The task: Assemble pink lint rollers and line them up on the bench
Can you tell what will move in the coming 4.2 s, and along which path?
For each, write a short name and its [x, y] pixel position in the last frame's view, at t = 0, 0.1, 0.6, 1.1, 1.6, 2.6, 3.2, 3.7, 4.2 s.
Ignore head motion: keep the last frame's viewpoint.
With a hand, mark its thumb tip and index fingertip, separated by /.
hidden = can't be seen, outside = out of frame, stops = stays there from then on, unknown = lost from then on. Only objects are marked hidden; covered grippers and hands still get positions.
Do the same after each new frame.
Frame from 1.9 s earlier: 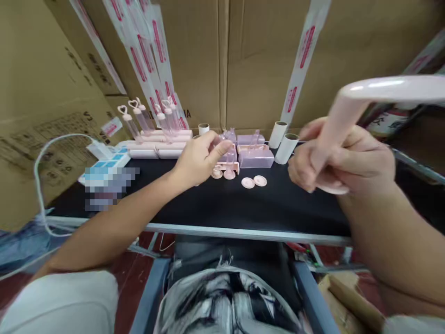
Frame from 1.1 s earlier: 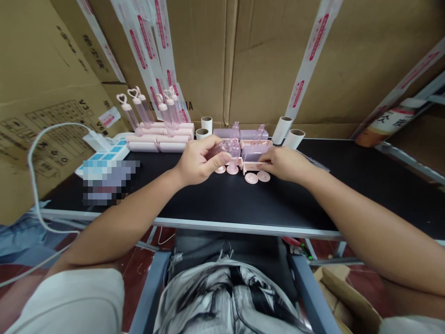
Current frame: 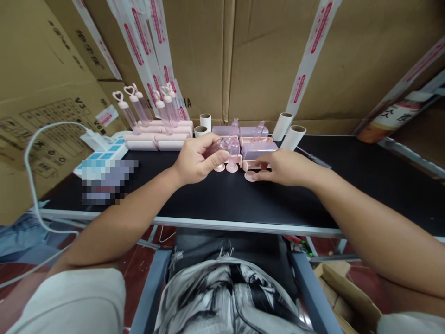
pink roller frame: [256, 164] [255, 164] [255, 162] [256, 161] [258, 161] hidden [271, 163] stops
translucent purple handle: [225, 145] [225, 144] [225, 145] [225, 144] [225, 145] [252, 156] [301, 148] [295, 153] [291, 146]
pink heart-shaped handle cap: hidden hidden hidden hidden hidden hidden [198, 171] [227, 178] hidden
left hand: [231, 158]/[220, 154] [231, 158]/[220, 154] [231, 158]/[221, 153] [231, 157]/[220, 154] [232, 159]/[219, 157] [257, 177]/[248, 162] [205, 161]/[195, 159] [230, 178]/[223, 177] [258, 166]/[263, 167]
right hand: [253, 175]/[259, 173] [251, 180]/[255, 172] [255, 175]/[257, 172] [269, 167]/[264, 168] [270, 165]/[266, 170] [249, 167]/[245, 155] [301, 136]/[310, 138] [294, 143]/[303, 145] [296, 135]/[306, 137]

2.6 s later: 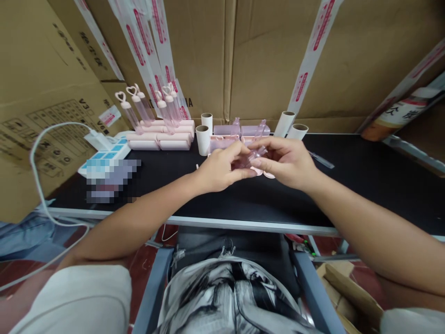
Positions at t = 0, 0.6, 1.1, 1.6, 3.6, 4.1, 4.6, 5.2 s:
translucent purple handle: [253, 155] [304, 147] [297, 152] [294, 145] [277, 150] stops
pink heart-shaped handle cap: hidden [199, 170] [228, 177] hidden [257, 167] stops
left hand: [258, 177]/[249, 161] [206, 160]/[196, 159] [232, 177]/[225, 177] [260, 165]/[264, 167] [195, 111]/[192, 113] [190, 109]/[189, 111] [196, 111]/[195, 112] [199, 113]/[196, 114]
right hand: [250, 166]/[246, 154] [302, 135]/[312, 137] [296, 142]/[305, 144] [297, 134]/[307, 136] unknown

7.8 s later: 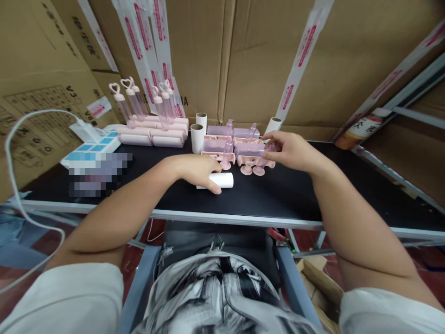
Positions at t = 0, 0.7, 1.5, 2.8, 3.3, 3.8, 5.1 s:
white adhesive roll: [217, 181] [217, 179] [217, 179] [217, 179] [219, 180] [218, 181] [234, 165]
translucent purple handle: [268, 149] [283, 142] [280, 148] [283, 143] stops
pink heart-shaped handle cap: [248, 165] [248, 165] [248, 165] [284, 160] hidden hidden hidden
pink round end cap: [259, 171] [259, 171] [259, 171] [259, 171] [258, 170] [258, 174] [247, 157]
left hand: [220, 193]/[213, 181] [219, 191]/[217, 178] [218, 193]/[215, 180] [218, 193]/[214, 180] [220, 193]/[221, 178] [219, 193]/[223, 177] [237, 180]/[237, 160]
right hand: [263, 155]/[260, 144] [282, 136]/[286, 125] [274, 144]/[279, 133] [285, 160]/[292, 161] [260, 173]/[259, 171] [258, 177]/[257, 175] [248, 169]/[255, 165]

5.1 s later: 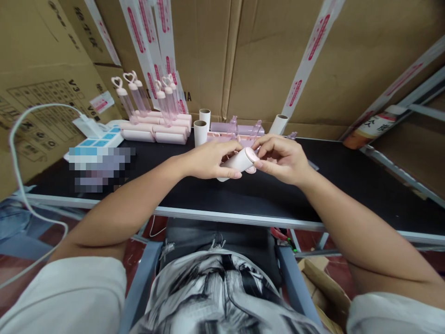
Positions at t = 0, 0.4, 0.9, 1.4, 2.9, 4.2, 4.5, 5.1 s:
white adhesive roll: [238, 163] [238, 162] [235, 154] [233, 155] [232, 125] [242, 136] [241, 143] [241, 149]
pink round end cap: [251, 155] [252, 154] [243, 144] [235, 133] hidden hidden hidden hidden
pink round end cap: [251, 171] [251, 171] [251, 171] [250, 168] [270, 143] [265, 143] [260, 153] [238, 175]
left hand: [240, 178]/[241, 158] [239, 174]/[255, 146] [241, 165]/[249, 138] [241, 161]/[232, 135] [220, 102]/[202, 124] [233, 116]/[210, 131] [236, 118]/[213, 132] [253, 139]/[240, 125]
right hand: [252, 167]/[260, 163] [253, 167]/[258, 159] [261, 155]/[260, 150] [249, 162]/[252, 162] [271, 150]/[279, 153] [260, 152]/[259, 154] [258, 162]/[266, 145] [239, 177]/[244, 143]

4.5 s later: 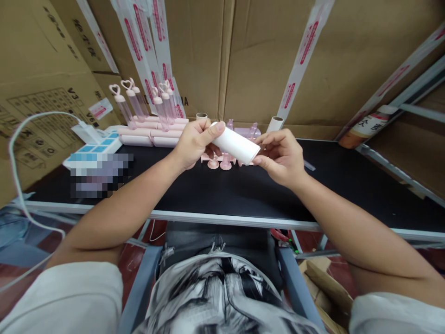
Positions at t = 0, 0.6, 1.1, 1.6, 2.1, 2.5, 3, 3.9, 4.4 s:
pink roller frame: [250, 161] [250, 161] [250, 161] [255, 162] [257, 177] [246, 180] [243, 180] [251, 172] [253, 165]
white adhesive roll: [236, 146] [236, 152] [227, 141] [227, 141] [231, 147] [234, 152] [234, 157] [238, 160] [237, 153]
pink round end cap: [255, 156] [234, 178] hidden hidden hidden hidden hidden hidden hidden
left hand: [229, 122]/[209, 136] [247, 142]/[235, 129] [238, 150]/[226, 118] [238, 150]/[225, 119] [244, 150]/[232, 128] [247, 155]/[235, 135] [248, 156]/[240, 140] [246, 177]/[250, 138] [238, 169]/[248, 134]
right hand: [253, 164]/[261, 148] [236, 179]/[239, 146] [270, 146]/[270, 142] [274, 171]/[275, 169] [266, 169]/[266, 168] [252, 163]/[259, 168] [253, 160]/[258, 148] [253, 150]/[265, 146] [251, 156]/[243, 147]

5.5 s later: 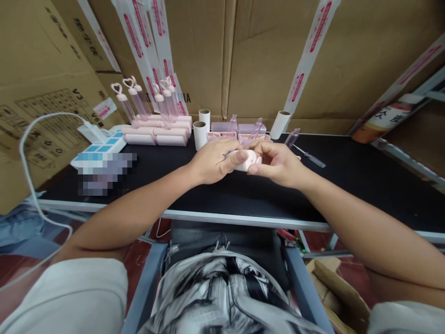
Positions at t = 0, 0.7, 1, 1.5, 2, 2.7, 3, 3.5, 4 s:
pink roller frame: [254, 161] [251, 161] [253, 164] [254, 165] [253, 155] [238, 121] [237, 125] [227, 125] [227, 125]
white adhesive roll: [243, 161] [235, 162] [236, 162] [236, 161] [235, 153] [224, 128] [224, 125] [214, 124] [214, 123]
translucent purple handle: [292, 139] [292, 139] [292, 139] [292, 139] [292, 139] [292, 139] [292, 139] [292, 139] [283, 146]
left hand: [252, 157]/[243, 160] [251, 169]/[231, 163] [251, 174]/[233, 160] [251, 174]/[233, 158] [249, 153]/[227, 145] [239, 139]/[224, 125] [237, 138]/[224, 123] [228, 124]/[221, 124] [228, 120]/[222, 125]
right hand: [247, 171]/[260, 164] [240, 179]/[252, 161] [239, 179]/[254, 165] [239, 179]/[255, 166] [244, 172]/[251, 151] [265, 137]/[265, 133] [263, 146]/[258, 140] [295, 120]/[293, 114] [279, 147]/[285, 147]

